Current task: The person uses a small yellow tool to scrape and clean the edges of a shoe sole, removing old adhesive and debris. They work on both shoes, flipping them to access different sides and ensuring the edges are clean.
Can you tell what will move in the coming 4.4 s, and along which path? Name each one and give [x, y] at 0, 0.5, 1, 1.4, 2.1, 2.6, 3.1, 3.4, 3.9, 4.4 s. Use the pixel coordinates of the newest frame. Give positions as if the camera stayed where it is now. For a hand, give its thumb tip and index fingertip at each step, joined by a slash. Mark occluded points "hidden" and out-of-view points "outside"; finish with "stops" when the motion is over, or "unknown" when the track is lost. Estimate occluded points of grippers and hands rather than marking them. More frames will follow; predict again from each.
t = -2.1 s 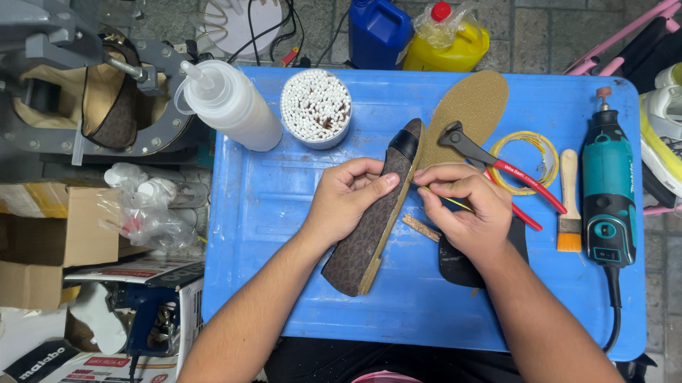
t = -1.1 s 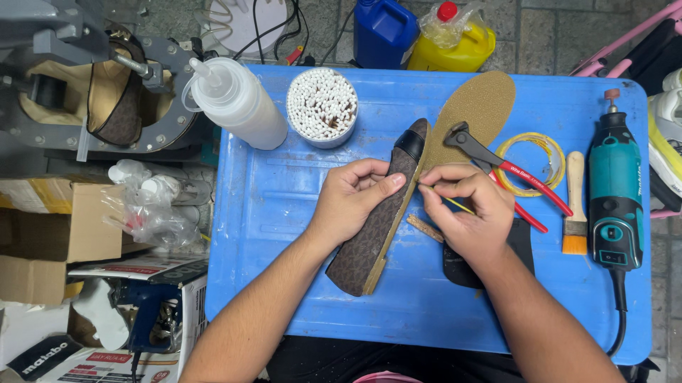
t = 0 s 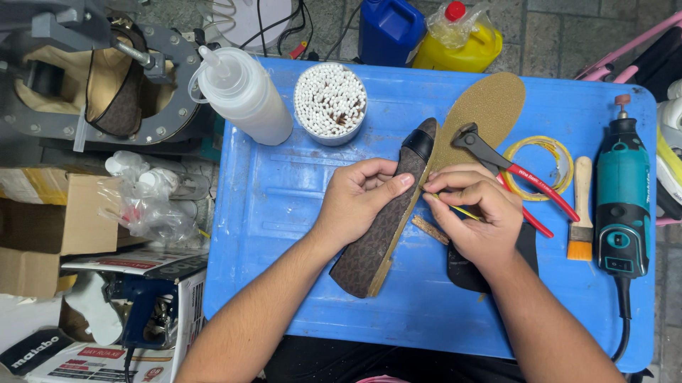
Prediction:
small yellow scraper blade: [452, 206] [458, 191] [451, 203] [442, 193] [437, 195] [434, 197] [432, 196] [430, 196] [459, 183] [449, 201]
right hand: [425, 197]/[448, 201] [434, 186]/[455, 188] [424, 196]/[446, 198] [435, 193]/[444, 189] [426, 200]/[424, 184] [425, 199]/[427, 185] [423, 198]/[426, 185] [423, 199]/[423, 185] [445, 183]/[452, 167] [436, 199]/[438, 191]

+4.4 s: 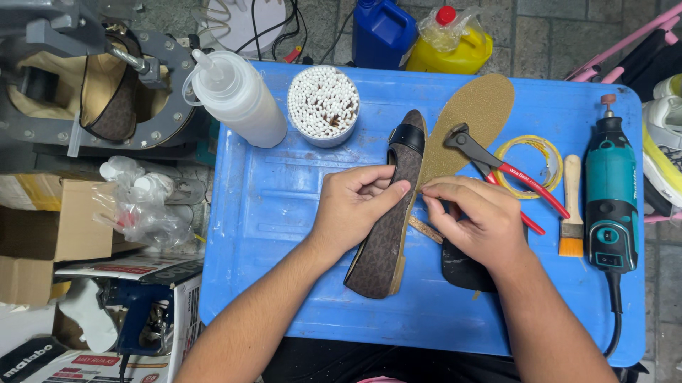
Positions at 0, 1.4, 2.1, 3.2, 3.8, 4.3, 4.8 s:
small yellow scraper blade: [442, 200] [435, 214] [433, 207] [442, 205] [445, 209] [444, 214] [444, 221]
left hand: [404, 187]/[399, 170] [401, 185]/[396, 169] [399, 182]/[396, 168] [402, 203]/[399, 170] [401, 200]/[398, 187] stops
right hand: [429, 198]/[431, 190] [420, 216]/[420, 205] [419, 210]/[423, 200] [426, 209]/[426, 187] [420, 208]/[433, 204] [421, 213]/[436, 210] [423, 218]/[442, 218]

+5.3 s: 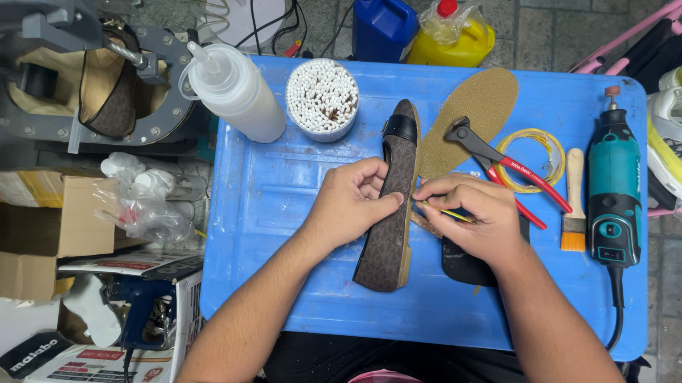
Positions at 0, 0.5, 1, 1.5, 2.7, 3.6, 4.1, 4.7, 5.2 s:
brown patterned flat shoe with tan sole: [393, 198] [391, 198] [392, 198] [391, 198] [387, 163] [384, 167] [381, 167] [399, 157] [402, 154]
small yellow scraper blade: [444, 212] [443, 212] [439, 225] [438, 230] [458, 222] [443, 238] [442, 234] [488, 190] [456, 216]
left hand: [400, 197]/[398, 186] [399, 197]/[397, 186] [397, 197]/[396, 187] [397, 198]/[394, 189] [395, 194]/[395, 170] [392, 196]/[394, 169] [391, 198]/[394, 179] [400, 194]/[419, 167] [398, 189]/[416, 151]
right hand: [421, 209]/[440, 210] [420, 211]/[440, 211] [419, 225]/[439, 226] [416, 235]/[430, 230] [435, 230]/[445, 225] [424, 245]/[443, 240] [423, 241]/[439, 236] [486, 193]/[493, 184] [451, 221]/[459, 211]

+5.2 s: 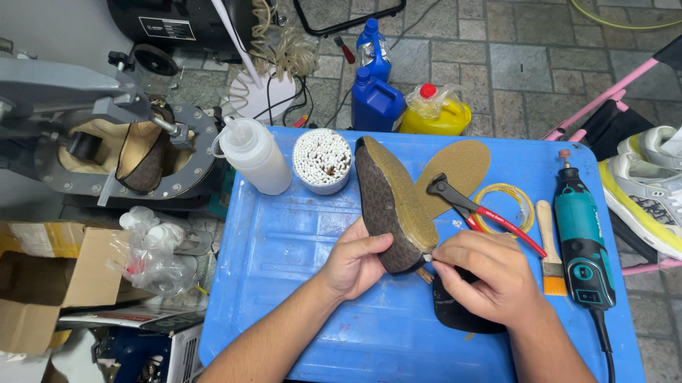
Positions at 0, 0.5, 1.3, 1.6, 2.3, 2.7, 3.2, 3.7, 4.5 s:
brown patterned flat shoe with tan sole: [391, 206] [392, 206] [390, 206] [389, 206] [400, 196] [419, 216] [390, 201] [350, 295] [378, 282]
small yellow scraper blade: [439, 260] [453, 261] hidden hidden [462, 206] [500, 209] [489, 204] [446, 211] [448, 215]
left hand: [388, 236]/[403, 204] [398, 240]/[407, 208] [395, 238]/[404, 206] [388, 233]/[402, 204] [340, 217]/[382, 194] [348, 221]/[398, 209] [342, 227]/[358, 189] [379, 219]/[388, 221] [391, 217]/[400, 213]
right hand: [435, 264]/[441, 255] [448, 267]/[447, 257] [445, 270]/[434, 250] [437, 259]/[430, 245] [469, 211]/[455, 206] [507, 196]/[496, 194] [466, 208]/[482, 205] [455, 214]/[452, 208] [436, 222]/[438, 213]

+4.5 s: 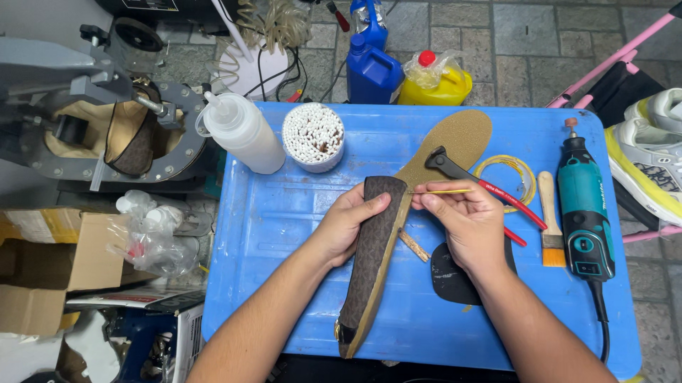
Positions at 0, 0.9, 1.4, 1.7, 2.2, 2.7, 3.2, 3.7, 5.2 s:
brown patterned flat shoe with tan sole: [373, 261] [380, 265] [379, 263] [390, 212] [400, 181] [399, 184] [383, 207] [391, 221] [401, 213]
small yellow scraper blade: [443, 191] [454, 217] [453, 217] [473, 194] [473, 182] [425, 194] [398, 201] [409, 222] [408, 233]
left hand: [385, 195]/[395, 191] [392, 208]/[402, 198] [386, 203]/[396, 192] [345, 183]/[357, 162] [341, 184]/[361, 158] [348, 172]/[358, 155] [361, 234]/[368, 182] [364, 248]/[366, 187] [366, 253]/[367, 192]
right hand: [431, 199]/[434, 189] [435, 214]/[446, 211] [435, 214]/[445, 210] [462, 187]/[459, 184] [472, 181]/[465, 171] [426, 194]/[423, 183] [396, 204]/[396, 188] [400, 225]/[393, 215] [389, 233]/[382, 223]

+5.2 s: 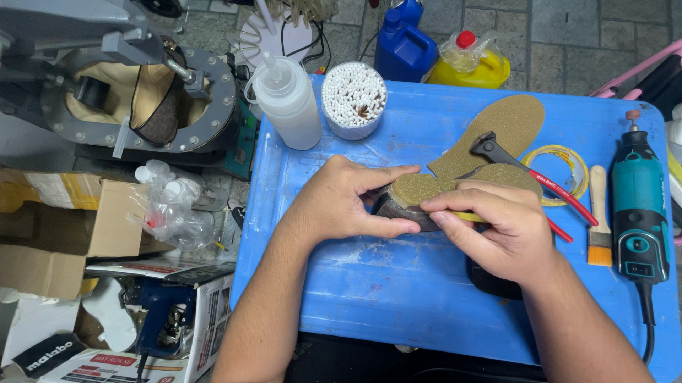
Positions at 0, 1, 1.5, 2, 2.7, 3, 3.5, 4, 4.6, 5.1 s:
small yellow scraper blade: [460, 215] [458, 218] [458, 218] [454, 218] hidden hidden hidden [447, 212] hidden hidden
left hand: [411, 233]/[416, 170] [407, 236]/[414, 173] [407, 236]/[414, 175] [407, 236]/[414, 175] [404, 235]/[411, 174] [403, 234]/[411, 175] [401, 232]/[408, 171] [400, 229]/[408, 169] [400, 231]/[408, 169] [395, 233]/[406, 167]
right hand: [438, 214]/[433, 203] [438, 219]/[429, 209] [439, 222]/[431, 210] [442, 222]/[430, 209] [444, 222]/[433, 208] [445, 222]/[434, 208] [447, 216]/[439, 207] [433, 215]/[427, 203] [426, 225]/[415, 208] [430, 223]/[420, 211]

